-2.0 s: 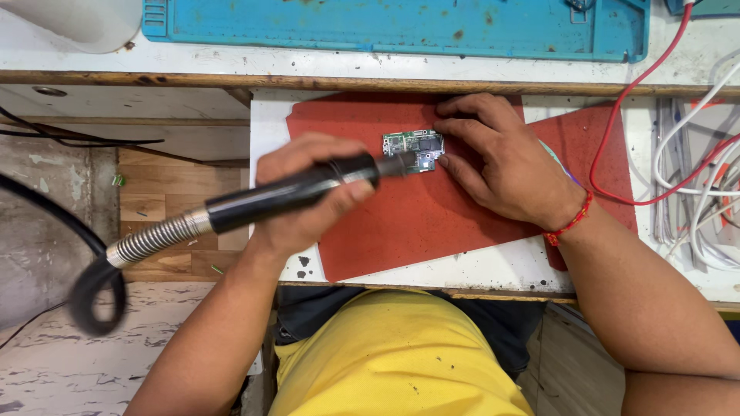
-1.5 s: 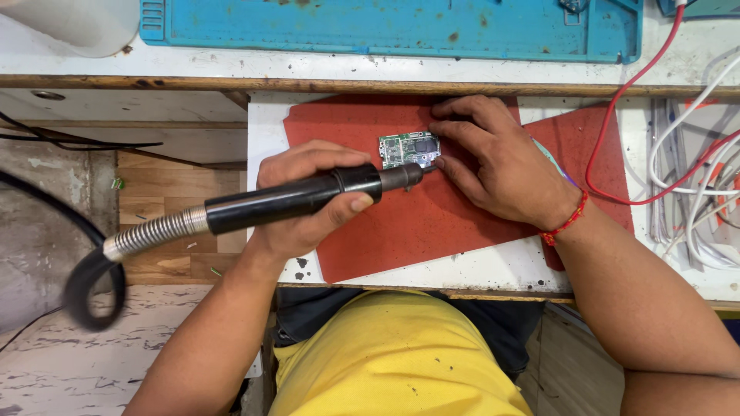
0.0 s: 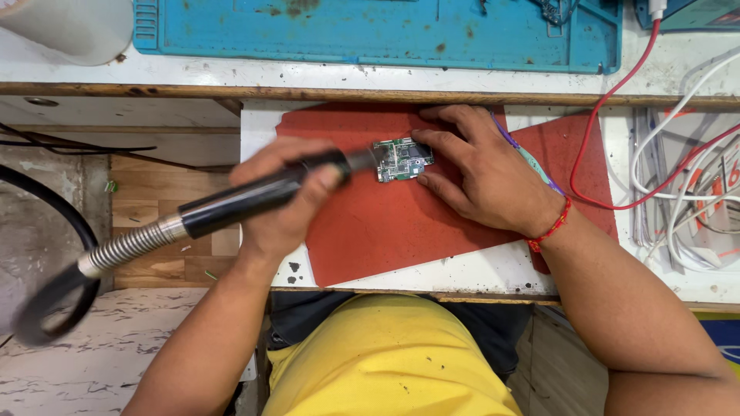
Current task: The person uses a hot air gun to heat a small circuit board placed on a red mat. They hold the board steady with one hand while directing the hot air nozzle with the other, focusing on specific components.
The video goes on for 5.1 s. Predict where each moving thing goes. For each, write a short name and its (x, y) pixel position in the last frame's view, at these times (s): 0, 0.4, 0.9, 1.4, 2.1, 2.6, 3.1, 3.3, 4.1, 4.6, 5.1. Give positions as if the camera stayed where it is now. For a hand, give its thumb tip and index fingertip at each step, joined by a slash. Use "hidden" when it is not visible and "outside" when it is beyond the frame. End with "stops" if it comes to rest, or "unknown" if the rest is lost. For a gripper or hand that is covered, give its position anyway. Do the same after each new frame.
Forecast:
black hot air gun: (252, 199) (260, 211) (264, 210) (237, 200) (249, 203) (253, 198) (253, 193) (265, 209) (258, 201) (269, 205) (269, 209)
left hand: (335, 174)/(329, 152) (342, 193)/(338, 166) (342, 186)/(341, 164) (320, 163)/(316, 145) (331, 170)/(324, 149) (337, 171)/(325, 144) (337, 175)/(329, 149) (345, 188)/(338, 156) stops

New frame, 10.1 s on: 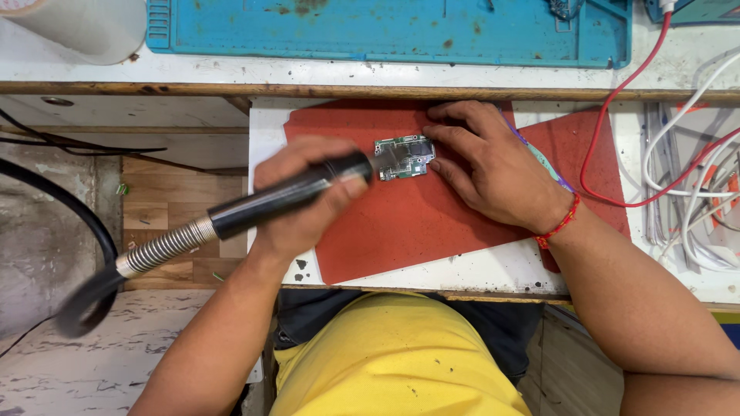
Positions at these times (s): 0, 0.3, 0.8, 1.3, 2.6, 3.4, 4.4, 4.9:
small green circuit board: (405, 157) (407, 158) (407, 157) (417, 151) (425, 153) (425, 151) (423, 149) (420, 147)

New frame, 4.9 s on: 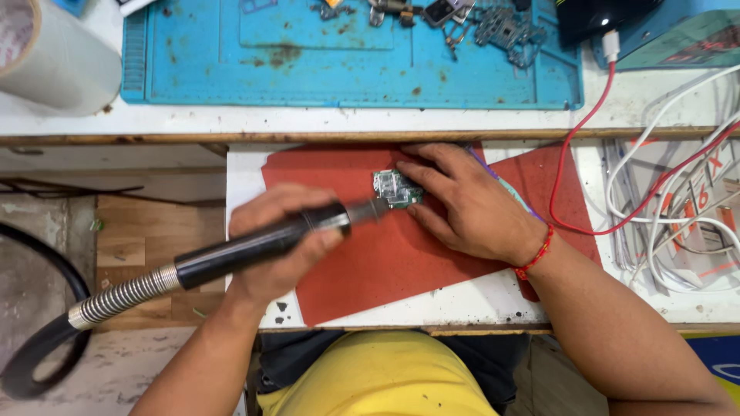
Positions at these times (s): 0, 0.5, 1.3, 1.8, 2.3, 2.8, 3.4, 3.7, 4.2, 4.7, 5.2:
black hot air gun: (249, 251) (252, 250) (246, 237) (249, 245) (252, 247) (256, 249) (253, 239) (250, 236) (255, 236) (258, 245) (270, 256)
left hand: (334, 220)/(322, 191) (336, 224)/(322, 189) (335, 225)/(322, 193) (337, 229)/(329, 198) (337, 232)/(330, 199) (340, 236)/(331, 201) (335, 223)/(324, 190) (336, 225)/(323, 189) (340, 225)/(328, 191) (344, 236)/(334, 197) (353, 245)/(340, 201)

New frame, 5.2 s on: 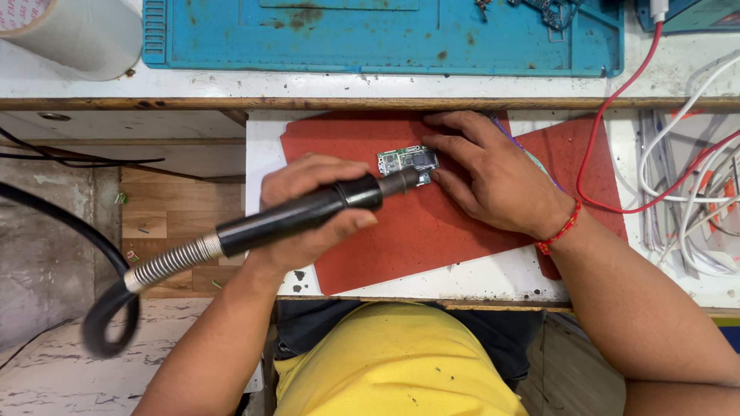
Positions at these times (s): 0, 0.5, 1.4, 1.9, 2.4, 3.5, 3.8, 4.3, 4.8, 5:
black hot air gun: (287, 218) (287, 221) (285, 211) (286, 216) (278, 216) (276, 208) (276, 213) (279, 210) (283, 208) (282, 216)
small green circuit board: (408, 166) (404, 167) (408, 164) (406, 163) (417, 158) (423, 158) (421, 155) (422, 156) (416, 155) (413, 155)

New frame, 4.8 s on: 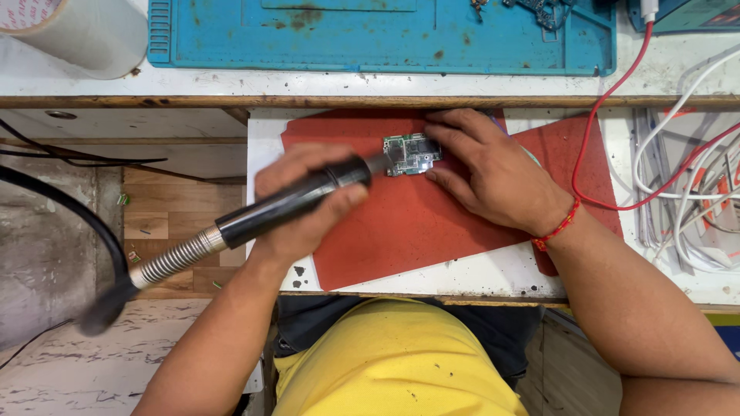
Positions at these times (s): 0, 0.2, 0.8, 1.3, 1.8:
left hand: (362, 195)/(349, 157) (365, 204)/(356, 165) (365, 202)/(354, 160) (368, 211)/(358, 165) (362, 202)/(352, 164)
right hand: (433, 177)/(423, 129) (434, 175)/(427, 127) (434, 169)/(425, 134) (435, 173)/(425, 136) (447, 168)/(434, 125)

